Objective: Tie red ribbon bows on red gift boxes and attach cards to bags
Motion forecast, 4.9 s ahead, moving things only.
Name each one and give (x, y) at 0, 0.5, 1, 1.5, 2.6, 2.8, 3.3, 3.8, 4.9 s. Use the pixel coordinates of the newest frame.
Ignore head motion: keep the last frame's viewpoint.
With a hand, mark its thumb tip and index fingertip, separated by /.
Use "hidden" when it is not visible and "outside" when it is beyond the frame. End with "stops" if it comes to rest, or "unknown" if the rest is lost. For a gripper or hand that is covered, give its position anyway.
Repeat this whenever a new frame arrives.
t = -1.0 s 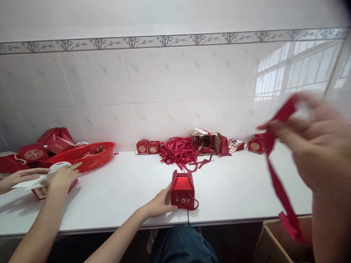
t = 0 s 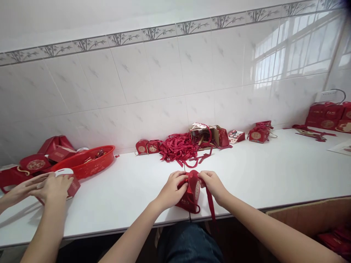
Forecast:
red satin ribbon: (208, 191) (205, 192) (198, 191) (193, 179) (193, 183) (193, 185) (187, 182) (193, 179) (191, 180)
left hand: (187, 183)/(192, 179) (189, 180)/(193, 177) (185, 166)/(188, 166) (178, 175)/(179, 175) (174, 177)/(173, 177) (173, 177)/(171, 176) (172, 177)/(172, 184) (176, 176)/(177, 180) (183, 176)/(172, 185)
right hand: (197, 175)/(203, 182) (194, 177)/(200, 187) (190, 170)/(187, 170) (212, 124)/(209, 126) (182, 173)/(182, 180) (182, 176)/(183, 182) (179, 170)/(180, 174) (201, 182)/(203, 183) (203, 179)/(207, 182)

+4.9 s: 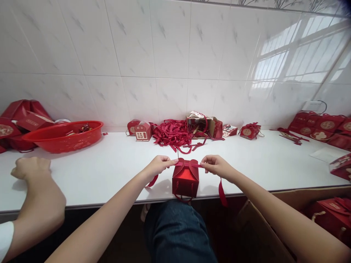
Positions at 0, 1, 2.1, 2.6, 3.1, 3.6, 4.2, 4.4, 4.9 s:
red satin ribbon: (187, 164) (187, 164) (187, 164) (187, 164) (187, 166) (188, 166) (192, 157) (190, 155) (185, 145)
left hand: (180, 160)/(167, 167) (168, 169)/(165, 168) (159, 163)/(157, 161) (163, 140)/(162, 138) (176, 119)/(177, 119) (179, 110)/(182, 118) (198, 126)/(190, 135) (193, 135)/(190, 139) (181, 125)/(186, 140)
right hand: (199, 165)/(202, 168) (206, 169)/(207, 169) (214, 159)/(219, 154) (217, 147)/(218, 149) (207, 124)/(205, 126) (208, 117)/(204, 121) (193, 126)/(190, 127) (191, 127)/(187, 130) (197, 139)/(185, 136)

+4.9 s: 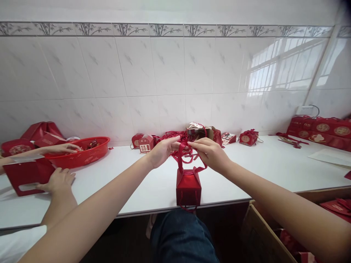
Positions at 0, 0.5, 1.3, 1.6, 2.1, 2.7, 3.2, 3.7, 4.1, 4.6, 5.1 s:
red satin ribbon: (185, 153) (188, 170) (188, 176) (188, 176) (189, 177) (192, 178) (199, 176) (198, 173) (194, 173) stops
left hand: (181, 137)/(186, 149) (148, 169)/(145, 177) (180, 175)/(179, 170) (180, 175)/(176, 169) (185, 175)/(180, 179) (183, 176)/(175, 186) (195, 182)/(195, 177) (192, 170)/(194, 170) (190, 169)/(189, 170) (187, 175)/(179, 181) (186, 173)/(179, 179)
right hand: (195, 148)/(185, 146) (232, 163)/(230, 168) (194, 172)/(194, 167) (193, 174)/(194, 169) (191, 173)/(195, 169) (198, 173)/(203, 175) (206, 175)/(208, 179) (206, 178)/(208, 182) (191, 175)/(188, 172) (191, 173)/(190, 175) (192, 172)/(192, 176)

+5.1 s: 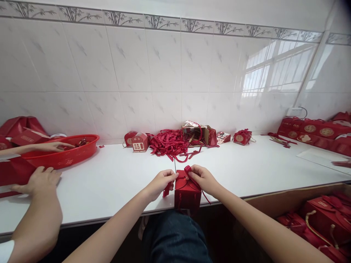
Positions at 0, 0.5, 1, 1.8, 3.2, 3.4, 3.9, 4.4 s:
left hand: (181, 173)/(173, 179) (180, 172)/(174, 179) (184, 176)/(176, 178) (182, 170)/(195, 174) (186, 178)/(184, 176) (184, 178)/(182, 176) (182, 177)/(182, 176) (180, 177)/(182, 178)

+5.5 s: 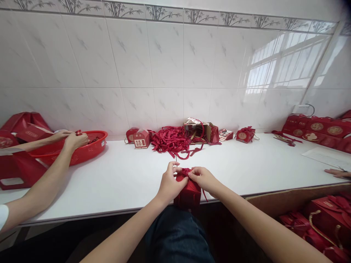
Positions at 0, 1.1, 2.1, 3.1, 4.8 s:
left hand: (187, 177)/(180, 166) (185, 176)/(180, 167) (186, 172)/(184, 163) (178, 171)/(181, 172) (188, 169)/(180, 175)
right hand: (187, 173)/(189, 180) (186, 172)/(184, 173) (195, 182)/(196, 172) (189, 178)/(181, 180) (191, 178)/(181, 181)

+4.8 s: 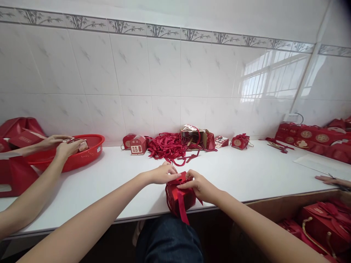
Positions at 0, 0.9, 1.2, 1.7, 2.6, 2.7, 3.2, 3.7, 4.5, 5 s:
left hand: (183, 177)/(176, 183) (186, 176)/(180, 177) (185, 180)/(179, 181) (185, 182)/(181, 182) (186, 182)/(180, 183) (186, 182)/(181, 183) (187, 183)/(182, 182) (186, 183)/(181, 182) (182, 178)/(179, 180) (187, 180)/(179, 180)
right hand: (187, 186)/(177, 189) (189, 173)/(196, 167) (191, 172)/(199, 169) (193, 170)/(196, 164) (196, 180)/(186, 171) (196, 180)/(186, 171) (194, 179)/(186, 175) (194, 182)/(184, 175) (193, 177)/(188, 175) (191, 175)/(190, 177)

